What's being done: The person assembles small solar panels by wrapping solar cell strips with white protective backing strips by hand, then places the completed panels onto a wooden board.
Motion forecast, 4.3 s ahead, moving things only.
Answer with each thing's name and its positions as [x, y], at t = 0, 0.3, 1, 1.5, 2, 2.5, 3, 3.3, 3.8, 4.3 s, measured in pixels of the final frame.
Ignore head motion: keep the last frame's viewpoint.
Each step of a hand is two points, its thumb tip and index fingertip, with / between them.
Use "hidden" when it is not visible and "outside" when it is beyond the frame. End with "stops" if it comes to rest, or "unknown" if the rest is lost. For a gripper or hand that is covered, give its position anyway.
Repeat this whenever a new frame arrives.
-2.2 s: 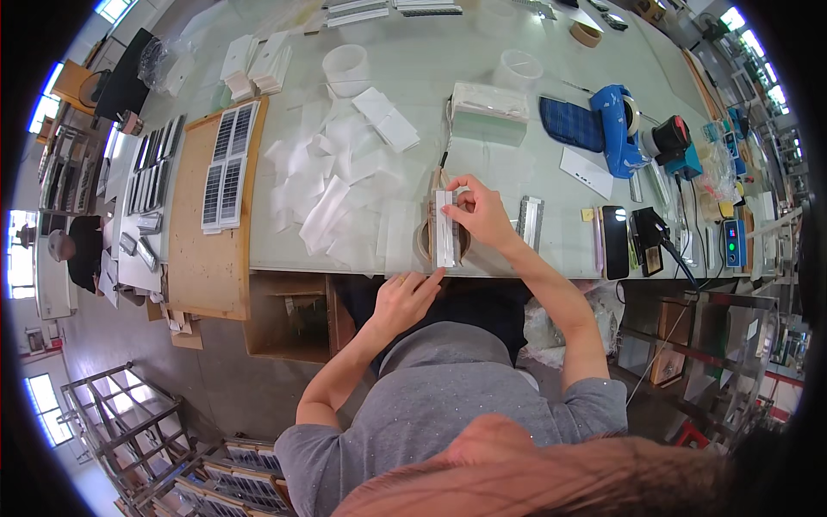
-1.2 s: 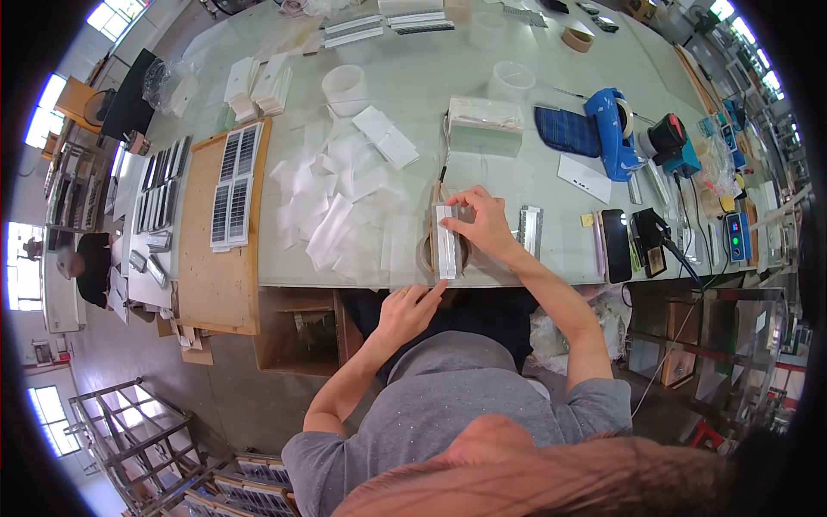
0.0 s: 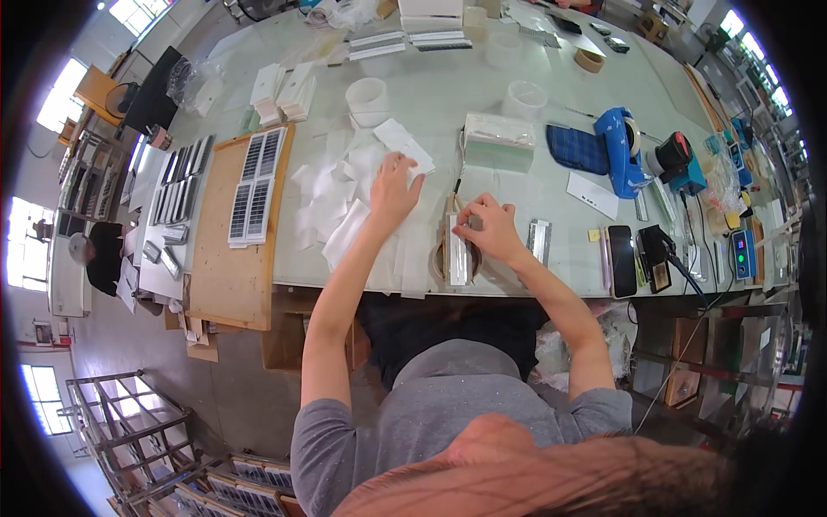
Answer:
solar cell strip: [457, 251] [458, 252] [459, 252] [459, 252] [464, 252] hidden hidden hidden [464, 237] [477, 252]
white backing strip: [402, 143] [399, 139] [405, 146] [403, 145] [374, 137] [460, 244] [459, 248] [460, 247] [464, 237] [477, 252]
left hand: [421, 180]/[415, 168] [419, 169]/[412, 153] [416, 166]/[412, 161] [417, 169]/[406, 161] [381, 139]/[383, 136] [445, 292]/[445, 287] [441, 294]/[440, 291] [444, 294]/[445, 287] [451, 252]/[454, 231] [455, 248]/[467, 238]

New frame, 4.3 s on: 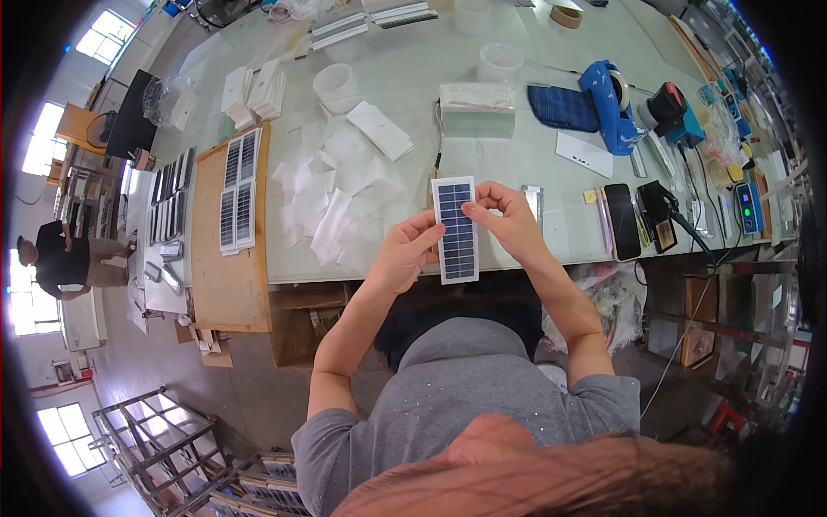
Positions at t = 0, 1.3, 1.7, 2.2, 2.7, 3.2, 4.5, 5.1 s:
solar cell strip: [456, 230] [211, 230] [222, 220] stops
white backing strip: [456, 230] [219, 226] hidden hidden hidden hidden hidden hidden
clear glass pane: hidden hidden hidden [470, 95] [460, 190] [457, 210] [437, 244] [437, 252]
translucent film strip: hidden hidden hidden hidden [367, 173] [424, 219] [434, 241] [426, 255]
left hand: [439, 225]/[452, 213] [214, 228]/[211, 218] [230, 207]/[221, 197] [388, 211]/[372, 197] [377, 170]/[373, 156] [418, 227]/[418, 203] [433, 241]/[433, 214] [416, 237]/[419, 218]
right hand: [465, 208]/[462, 204] [486, 208]/[481, 203] [487, 189]/[488, 183] [481, 108]/[481, 102] [459, 206]/[457, 170] [446, 208]/[449, 180] [438, 246]/[448, 237] [447, 252]/[449, 247]

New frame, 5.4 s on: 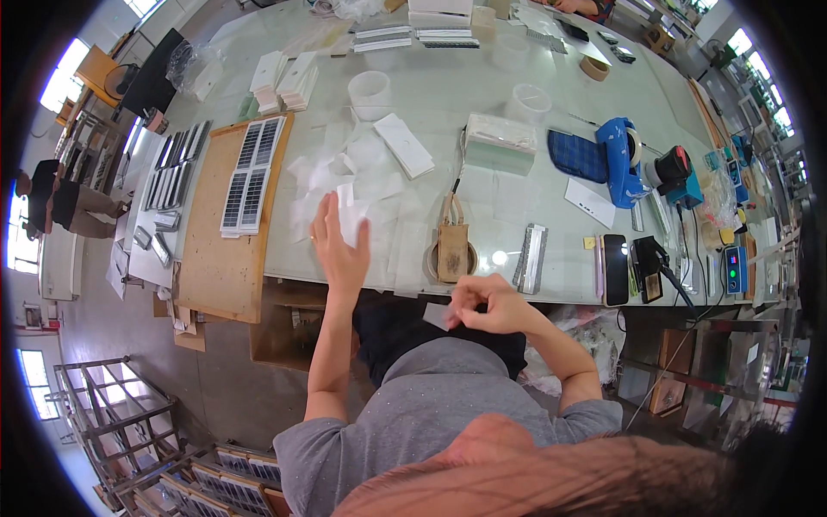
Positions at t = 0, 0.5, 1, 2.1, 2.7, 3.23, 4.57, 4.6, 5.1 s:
clear glass pane: [442, 314] [452, 262] [453, 252] [451, 253] [451, 253] hidden hidden hidden hidden
translucent film strip: [439, 314] [452, 262] [453, 252] [451, 253] [451, 253] hidden hidden hidden hidden
solar cell strip: [531, 257] [531, 257] [531, 257] [536, 255] [537, 257] [459, 241] stops
left hand: [364, 226]/[350, 202] [444, 298]/[436, 260] [440, 293]/[440, 291] [443, 299]/[445, 287] stops
right hand: [463, 316]/[461, 313] [459, 240]/[461, 240] [462, 227]/[468, 225] [527, 251]/[539, 227] [532, 255]/[546, 234] [461, 225]/[466, 212] [456, 228]/[462, 215] stops

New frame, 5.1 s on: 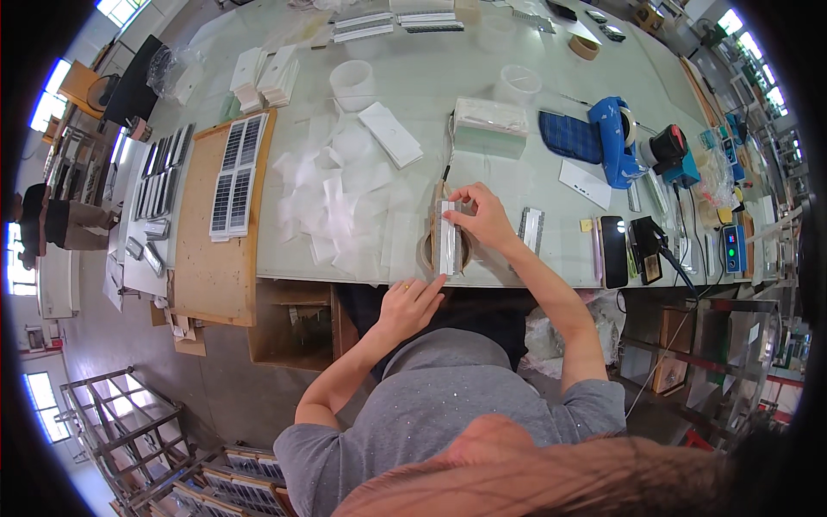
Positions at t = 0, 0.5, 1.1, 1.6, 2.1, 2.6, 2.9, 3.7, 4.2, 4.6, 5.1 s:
solar cell strip: [448, 238] [448, 238] [446, 238] [448, 236] hidden hidden hidden [460, 237] [458, 236] [439, 242] [227, 282]
white backing strip: [390, 134] [390, 134] [387, 127] [360, 129] [449, 234] [446, 238] [447, 237] [461, 237] [458, 236] [439, 242] [227, 282]
left hand: [440, 296]/[444, 275] [438, 296]/[444, 276] [408, 152]/[399, 138] [375, 137]/[373, 129] [434, 280]/[436, 274] [430, 283]/[431, 279] [435, 281]/[434, 276] [437, 234]/[451, 224] [441, 240]/[449, 228] [420, 243]/[420, 231] [221, 282]/[219, 273]
right hand: [448, 216]/[454, 199] [446, 217]/[453, 202] [445, 219]/[454, 210] [445, 213]/[452, 203] [452, 228]/[467, 228] [450, 232]/[465, 229] [450, 232]/[469, 213] [465, 220]/[465, 214] [465, 215]/[462, 216] [457, 221]/[451, 222] [488, 221]/[480, 220]

